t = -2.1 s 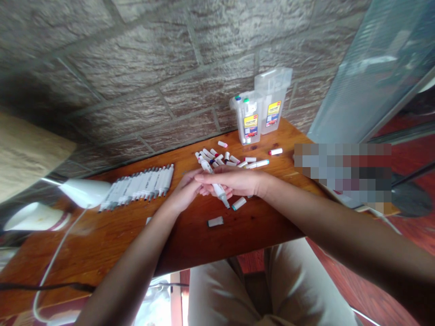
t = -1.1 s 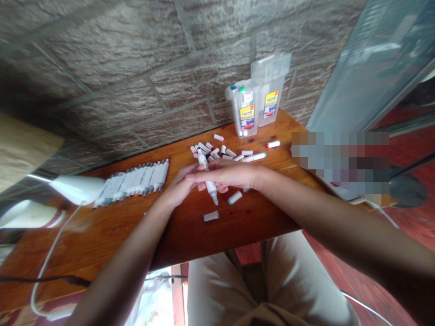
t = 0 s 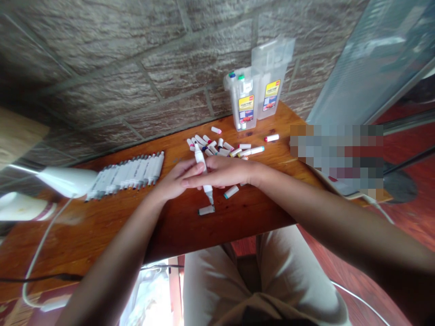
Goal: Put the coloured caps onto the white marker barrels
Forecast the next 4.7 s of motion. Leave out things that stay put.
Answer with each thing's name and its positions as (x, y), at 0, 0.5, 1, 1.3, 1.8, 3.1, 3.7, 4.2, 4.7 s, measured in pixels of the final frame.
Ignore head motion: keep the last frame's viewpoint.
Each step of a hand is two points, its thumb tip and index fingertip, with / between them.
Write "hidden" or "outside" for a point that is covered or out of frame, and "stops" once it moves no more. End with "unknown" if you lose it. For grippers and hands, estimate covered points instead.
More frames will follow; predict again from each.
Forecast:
left hand: (206, 164)/(206, 178) (206, 166)/(206, 178) (208, 169)/(205, 181) (214, 174)/(207, 180) (208, 166)/(203, 180) (198, 157)/(205, 180) (200, 153)/(206, 179) (202, 159)/(205, 183) (202, 164)/(206, 183)
right hand: (180, 188)/(196, 190) (183, 190)/(194, 191) (184, 191)/(191, 191) (189, 198)/(191, 193) (181, 195)/(202, 189) (171, 168)/(200, 176) (171, 167)/(199, 178) (179, 185)/(202, 186) (180, 186)/(205, 187)

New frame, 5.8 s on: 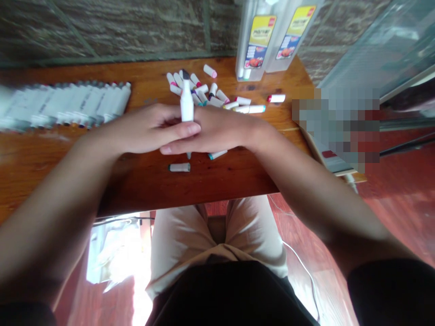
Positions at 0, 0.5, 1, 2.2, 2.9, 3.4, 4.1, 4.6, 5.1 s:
uncapped white dual-tip marker: (188, 120) (179, 116) (184, 95) (190, 85) (188, 85) (191, 89) (192, 90) (193, 92) (195, 95)
left hand: (196, 128)/(189, 136) (188, 99)/(187, 138) (178, 79)/(178, 121) (191, 80)/(187, 119) (190, 78)/(188, 118) (190, 73)/(192, 116) (190, 70)/(193, 116) stops
right hand: (163, 153)/(170, 139) (142, 140)/(166, 148) (147, 73)/(172, 118) (143, 46)/(190, 108) (137, 48)/(190, 112) (143, 54)/(189, 113) (148, 60)/(189, 115) (149, 69)/(189, 115) (153, 72)/(186, 117)

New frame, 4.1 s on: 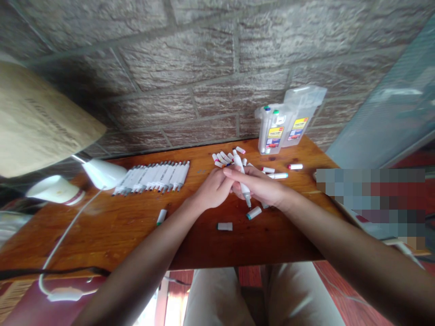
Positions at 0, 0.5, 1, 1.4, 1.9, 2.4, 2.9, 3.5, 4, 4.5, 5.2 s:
left hand: (241, 167)/(238, 188) (241, 167)/(240, 190) (242, 168)/(239, 188) (244, 173)/(236, 192) (240, 178)/(231, 194) (239, 178)/(231, 195) (240, 180)/(232, 196) (241, 184)/(236, 196) (240, 185)/(240, 191) (240, 185)/(239, 193) (240, 186)/(238, 195)
right hand: (224, 170)/(238, 189) (223, 173)/(238, 189) (224, 173)/(235, 190) (221, 179)/(236, 195) (219, 181)/(234, 200) (220, 182)/(235, 200) (220, 184)/(233, 200) (220, 188)/(233, 200) (221, 187)/(233, 199) (220, 187)/(231, 199) (221, 188)/(229, 197)

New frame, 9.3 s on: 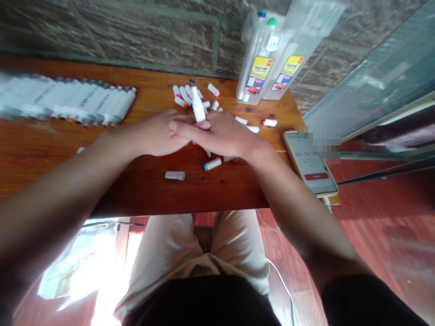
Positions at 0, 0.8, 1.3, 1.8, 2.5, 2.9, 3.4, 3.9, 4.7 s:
uncapped white dual-tip marker: (202, 120) (202, 120) (203, 120) (202, 120) (202, 120) (202, 119) (203, 121) (201, 130) (197, 114)
left hand: (206, 127)/(203, 136) (205, 128)/(204, 136) (207, 129)/(203, 134) (207, 128)/(207, 131) (206, 125)/(199, 137) (203, 124)/(199, 130) (204, 129)/(202, 131) (213, 141)/(205, 147) (203, 97)/(189, 139)
right hand: (164, 122)/(190, 141) (165, 120)/(191, 142) (165, 122)/(191, 143) (167, 125)/(193, 143) (167, 130)/(205, 149) (167, 124)/(200, 145) (174, 130)/(203, 145) (174, 140)/(210, 152) (180, 93)/(193, 133)

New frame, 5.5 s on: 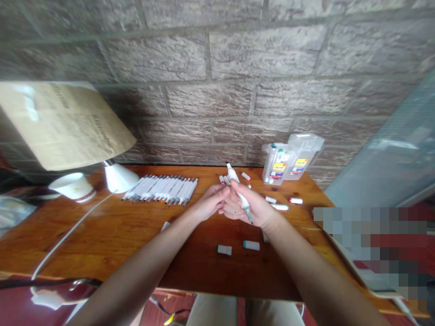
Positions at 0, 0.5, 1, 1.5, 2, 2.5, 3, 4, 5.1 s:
left hand: (229, 190)/(230, 204) (229, 190)/(228, 206) (228, 202)/(232, 211) (236, 199)/(239, 208) (236, 197)/(237, 208) (236, 195)/(237, 208) (236, 195)/(239, 209) (236, 194)/(240, 210) unknown
right hand: (230, 181)/(240, 204) (226, 181)/(239, 202) (222, 184)/(240, 206) (223, 186)/(241, 205) (222, 186)/(241, 205) (223, 185)/(241, 204) (221, 184)/(240, 203) stops

